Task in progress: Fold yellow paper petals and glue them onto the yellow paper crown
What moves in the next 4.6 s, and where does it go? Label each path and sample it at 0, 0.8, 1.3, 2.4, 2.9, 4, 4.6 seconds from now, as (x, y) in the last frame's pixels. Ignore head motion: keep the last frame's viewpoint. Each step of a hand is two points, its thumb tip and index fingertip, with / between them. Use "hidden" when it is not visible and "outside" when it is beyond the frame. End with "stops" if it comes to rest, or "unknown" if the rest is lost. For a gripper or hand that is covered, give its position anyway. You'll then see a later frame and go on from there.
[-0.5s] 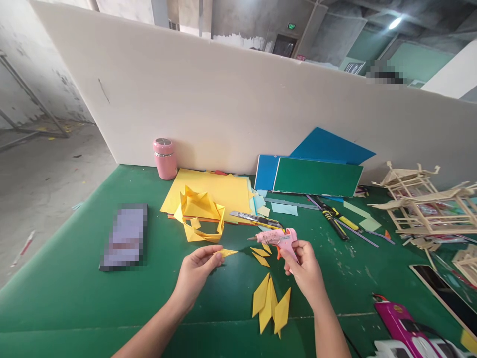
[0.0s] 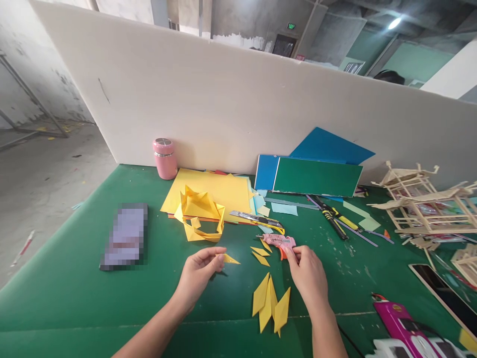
small folded yellow paper petal: (230, 260) (227, 259) (231, 262) (226, 259) (223, 257) (217, 237) (230, 226)
left hand: (229, 256)/(226, 252) (229, 256)/(219, 261) (229, 259)/(218, 265) (223, 259)/(220, 259) (221, 260)/(222, 261) (210, 245)/(206, 261) (210, 242)/(210, 240)
right hand: (289, 245)/(293, 255) (235, 256)/(233, 266) (243, 249)/(238, 259) (229, 254)/(229, 264) (227, 253)/(226, 263) (219, 232)/(217, 237) (233, 221)/(233, 225)

